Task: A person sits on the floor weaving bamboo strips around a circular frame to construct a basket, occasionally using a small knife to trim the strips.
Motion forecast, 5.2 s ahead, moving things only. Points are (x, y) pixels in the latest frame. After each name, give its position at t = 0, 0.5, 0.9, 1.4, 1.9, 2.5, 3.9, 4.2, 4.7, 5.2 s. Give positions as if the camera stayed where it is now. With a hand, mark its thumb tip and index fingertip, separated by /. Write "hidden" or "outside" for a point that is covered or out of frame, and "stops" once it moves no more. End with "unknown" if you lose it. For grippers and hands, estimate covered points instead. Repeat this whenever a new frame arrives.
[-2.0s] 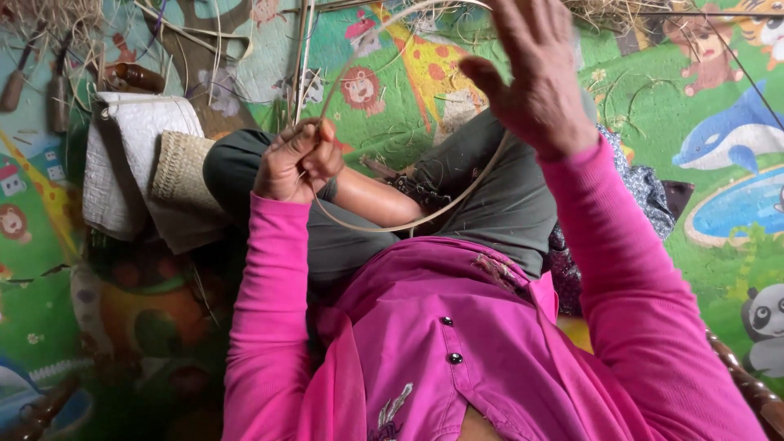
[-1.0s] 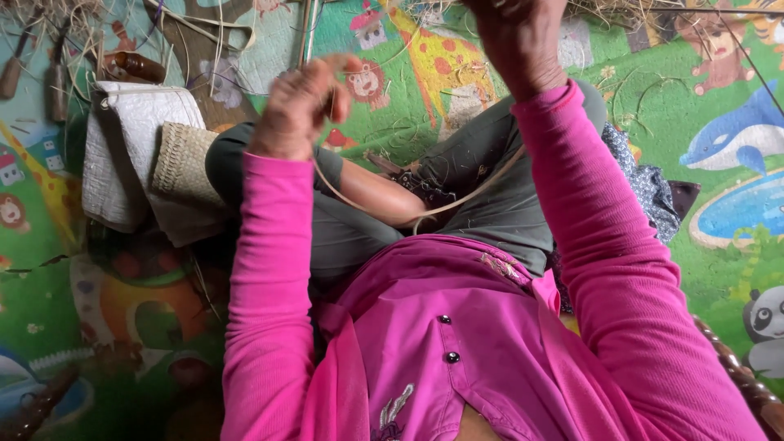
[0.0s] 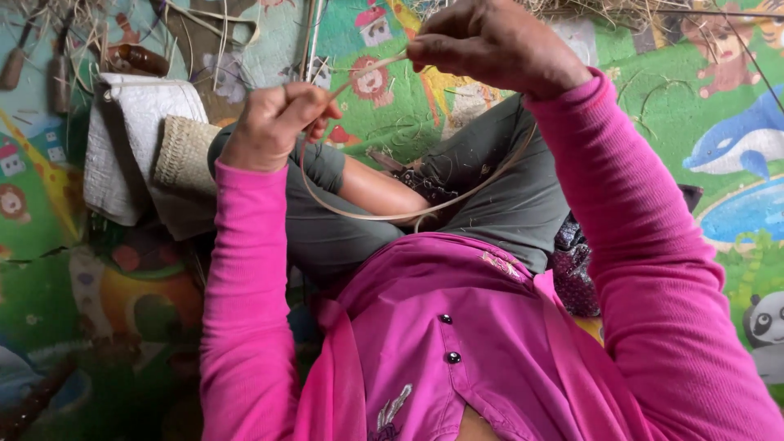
bamboo hoop: (423, 125) (430, 144) (429, 145) (426, 138) (428, 125) (449, 155) (439, 154) (440, 151) (432, 154) (425, 157)
left hand: (318, 98)/(332, 119) (382, 111)/(354, 138) (372, 110)/(351, 132) (328, 80)/(314, 113) (304, 82)/(309, 116) (415, 102)/(433, 99) (404, 83)/(427, 63) (400, 87)/(429, 63) (389, 81)/(411, 65) (376, 92)/(404, 65)
right hand: (417, 52)/(415, 59) (436, 92)/(441, 103) (418, 87)/(447, 110) (401, 51)/(419, 76) (506, 35)/(505, 60) (507, 80)/(516, 110) (496, 76)/(500, 60) (494, 65)/(498, 53) (496, 70)/(495, 58) (520, 92)/(535, 119)

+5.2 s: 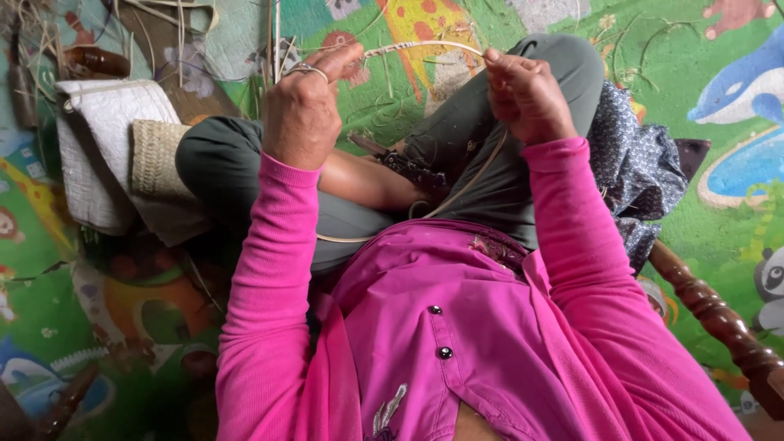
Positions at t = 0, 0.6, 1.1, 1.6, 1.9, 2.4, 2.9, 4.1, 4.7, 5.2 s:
bamboo hoop: (394, 142) (379, 136) (352, 96) (355, 73) (357, 66) (357, 61) (348, 57) (372, 74) (385, 113) (382, 134)
left hand: (329, 78)/(353, 43) (252, 111)/(269, 140) (174, 69)/(211, 96) (196, 102)/(232, 127) (192, 97)/(230, 114) (192, 102)/(235, 116) (205, 125)/(246, 145) (208, 93)/(237, 128) (244, 93)/(255, 129) (275, 97)/(268, 128)
right hand: (492, 55)/(512, 84) (489, 52)/(507, 81) (502, 24)/(491, 44) (506, 27)/(493, 44) (512, 30)/(499, 44) (516, 28)/(500, 41) (508, 43)/(494, 53) (524, 31)/(508, 49) (495, 22)/(517, 57) (475, 32)/(472, 62)

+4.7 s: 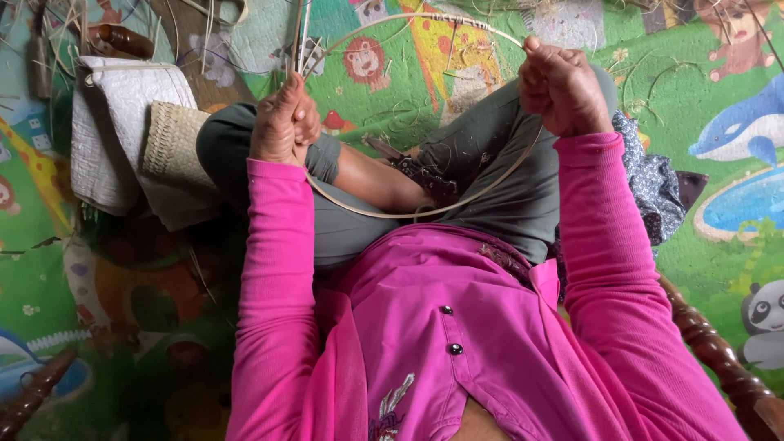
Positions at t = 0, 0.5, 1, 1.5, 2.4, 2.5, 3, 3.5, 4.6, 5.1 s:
bamboo hoop: (420, 115) (419, 133) (418, 145) (419, 140) (403, 121) (395, 110) (418, 84) (416, 85) (385, 82) (250, 52)
left hand: (289, 79)/(292, 116) (324, 85)/(310, 115) (325, 96)/(305, 126) (366, 85)/(344, 115) (271, 103)/(284, 138) (255, 93)/(272, 128) (273, 67)/(296, 93) (281, 65)/(301, 85) (282, 131)/(283, 121) (235, 127)/(232, 119)
right hand: (534, 43)/(550, 78) (518, 49)/(510, 76) (434, 59)/(466, 84) (423, 57)/(458, 84) (515, 38)/(507, 75) (517, 29)/(504, 66) (553, 47)/(540, 79) (553, 47)/(538, 77) (516, 61)/(494, 77) (499, 68)/(488, 79)

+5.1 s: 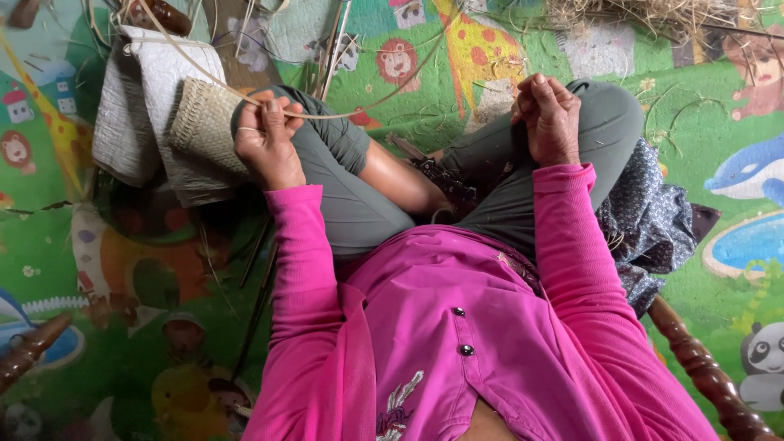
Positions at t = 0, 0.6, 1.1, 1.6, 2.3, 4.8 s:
bamboo hoop: (300, 31) (171, 44) (140, 308) (164, 172) (234, 159) (237, 186)
left hand: (274, 103)/(272, 95) (242, 118)/(240, 106) (185, 205)/(195, 214) (250, 234)/(250, 234) (302, 243)/(294, 232) (433, 42)/(435, 46)
right hand: (538, 77)/(525, 87) (530, 81)/(518, 91) (524, 83)/(513, 93) (516, 81)/(505, 93) (520, 84)/(510, 96) outside

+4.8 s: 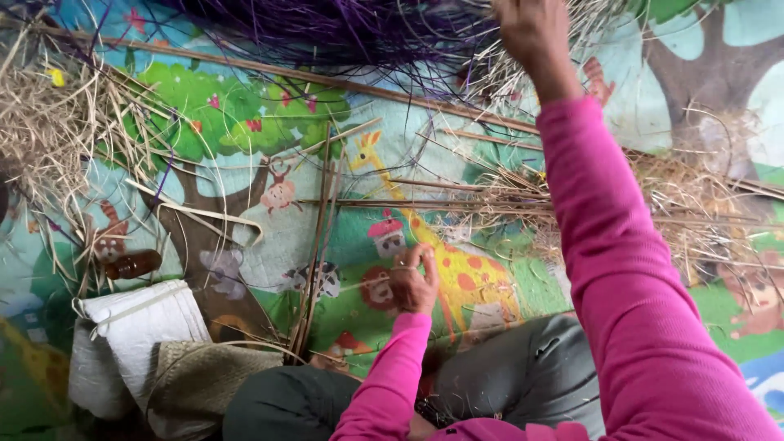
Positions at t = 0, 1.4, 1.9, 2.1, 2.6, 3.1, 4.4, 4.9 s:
single thin pale strip: hidden (437, 66) (430, 72) (429, 64) (484, 169) (423, 172) hidden hidden
tied bundle of pale strips: (533, 43) (481, 25) (481, 25) (481, 25) (481, 25) (481, 25) (530, 45) hidden
left hand: (428, 250)/(431, 250) (440, 92)/(443, 91) (426, 86)/(428, 87) (430, 84)/(435, 85) (497, 226)/(495, 237) (419, 215)/(428, 210) unknown
right hand: outside/(509, 2) (450, 78)/(446, 86) (442, 122)/(442, 126) (455, 193)/(445, 190) (522, 371)/(513, 377) outside (538, 104)/(552, 67) (498, 429)/(493, 417)

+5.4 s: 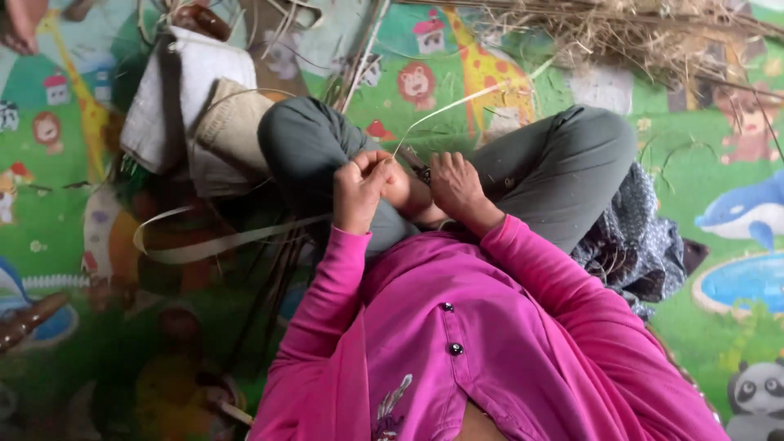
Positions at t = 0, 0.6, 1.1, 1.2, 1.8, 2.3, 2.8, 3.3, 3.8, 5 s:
small dark-handled knife: (423, 173) (434, 156) (444, 161) (447, 156) (471, 152) (528, 132) (676, 99) (445, 161) (479, 149) (510, 170)
single thin pale strip: (355, 196) (371, 166) (405, 151) (412, 151) (410, 158) (349, 140) (89, 151) (406, 154) (398, 141) hidden
left hand: (391, 164)/(391, 161) (384, 160)/(386, 156) (422, 148)/(418, 145) (425, 151)/(420, 151) (417, 156)/(414, 155) (275, 141)/(275, 144) (98, 147)/(108, 147) (406, 145)/(405, 144) (360, 147)/(364, 145) unknown
right hand: (440, 186)/(438, 162) (441, 171)/(431, 156) (437, 148)/(432, 154) (438, 146)/(435, 157) (451, 152)/(450, 166) (527, 139)/(511, 150) (695, 101)/(673, 102) (424, 146)/(422, 168) (466, 124)/(454, 149) (508, 143)/(495, 157)

